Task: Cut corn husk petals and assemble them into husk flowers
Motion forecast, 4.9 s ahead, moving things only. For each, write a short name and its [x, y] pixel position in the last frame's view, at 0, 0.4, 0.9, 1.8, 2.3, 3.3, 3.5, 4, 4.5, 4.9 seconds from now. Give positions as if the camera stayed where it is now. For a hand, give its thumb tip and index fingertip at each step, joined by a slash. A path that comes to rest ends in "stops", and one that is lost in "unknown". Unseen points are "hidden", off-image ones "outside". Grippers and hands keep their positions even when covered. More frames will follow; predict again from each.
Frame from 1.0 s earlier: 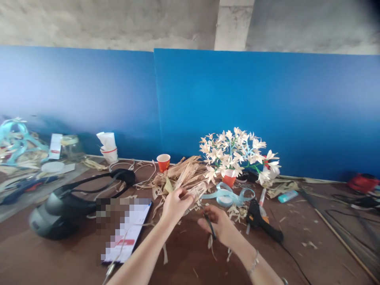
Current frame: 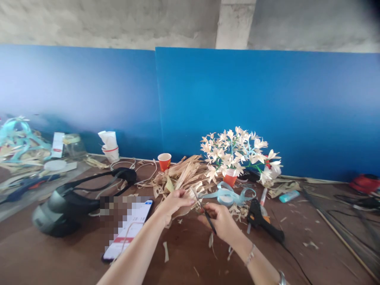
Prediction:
black-handled scissors: [207, 216] [206, 212] [205, 207] [220, 202] [206, 218] [207, 215] stops
dried corn husk piece: [191, 196] [193, 198] [196, 201] [198, 195] [181, 184] [185, 186] stops
left hand: [196, 200]/[191, 196] [198, 206]/[194, 200] [196, 209]/[201, 202] [205, 198]/[204, 203] [188, 184]/[186, 193] [192, 185]/[189, 194] stops
right hand: [198, 220]/[200, 215] [198, 218]/[200, 215] [212, 213]/[206, 203] [211, 204]/[214, 199] [197, 219]/[200, 219] [199, 215]/[201, 217] [199, 215]/[201, 216] [200, 215]/[202, 217] [200, 217]/[203, 219] [200, 220]/[204, 222]

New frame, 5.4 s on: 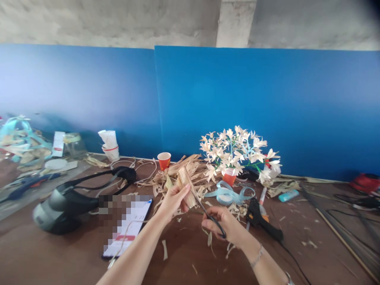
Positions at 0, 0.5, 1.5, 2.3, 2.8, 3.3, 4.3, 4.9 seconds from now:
right hand: [201, 222]/[205, 223] [203, 226]/[207, 225] [203, 229]/[207, 227] [202, 230]/[207, 227] [200, 227]/[206, 224] [201, 225]/[207, 223] [200, 220]/[207, 218] [200, 219]/[206, 217]

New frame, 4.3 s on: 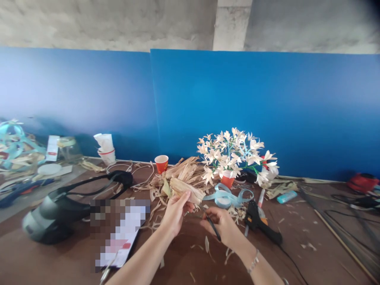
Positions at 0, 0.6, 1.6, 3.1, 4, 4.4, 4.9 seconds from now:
right hand: [198, 224]/[205, 222] [198, 223]/[204, 221] [212, 230]/[214, 230] [206, 225]/[209, 226] [202, 222]/[205, 222] stops

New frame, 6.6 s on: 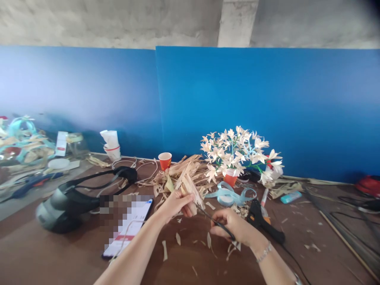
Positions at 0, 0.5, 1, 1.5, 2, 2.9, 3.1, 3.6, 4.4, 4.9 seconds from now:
left hand: [197, 195]/[195, 206] [194, 191]/[189, 199] [194, 188]/[189, 199] [194, 189]/[189, 199] [192, 187]/[188, 198] [191, 187]/[190, 194] [191, 187]/[191, 193] [192, 188]/[192, 194] [195, 190]/[190, 199] [197, 192]/[191, 202]
right hand: [208, 230]/[213, 230] [210, 231]/[213, 229] [208, 232]/[211, 229] [207, 233]/[212, 229] [207, 230]/[212, 228] [203, 227]/[210, 224] [204, 225]/[210, 223] [202, 225]/[210, 222] [212, 227]/[215, 227] [215, 230]/[217, 229]

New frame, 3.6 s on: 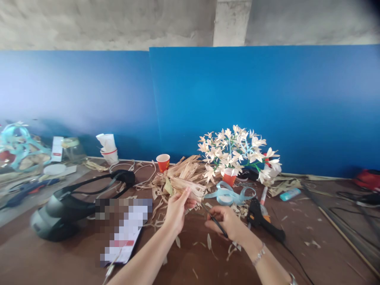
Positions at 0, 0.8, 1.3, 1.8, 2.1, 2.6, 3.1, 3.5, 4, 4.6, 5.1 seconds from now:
dried corn husk piece: [188, 188] [189, 190] [193, 193] [195, 194] [195, 194] [189, 190] [188, 188] stops
left hand: [191, 189]/[191, 195] [194, 191]/[189, 200] [195, 193]/[190, 203] [198, 196]/[193, 206] [198, 197]/[196, 205] [191, 190]/[189, 196] [191, 190]/[190, 193] stops
right hand: [202, 227]/[209, 223] [212, 228]/[215, 227] [215, 230]/[217, 230] [215, 231]/[216, 230] [215, 231]/[217, 230] [215, 229]/[217, 227] [207, 224]/[210, 224] [206, 223]/[209, 223] [204, 222]/[208, 222] stops

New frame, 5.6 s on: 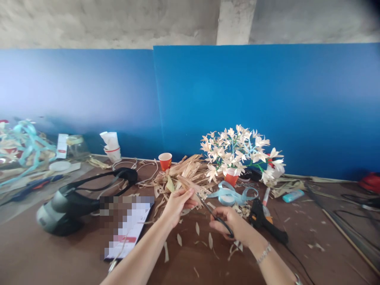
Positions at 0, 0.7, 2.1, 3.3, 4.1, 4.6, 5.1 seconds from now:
black-handled scissors: [215, 216] [217, 223] [218, 225] [219, 223] stops
left hand: [196, 189]/[194, 194] [198, 195]/[196, 202] [196, 191]/[193, 199] [194, 188]/[192, 197] [194, 188]/[193, 194] stops
right hand: [207, 224]/[213, 223] [210, 233]/[216, 230] [210, 235]/[214, 231] [208, 229]/[215, 227] [208, 225]/[213, 224] stops

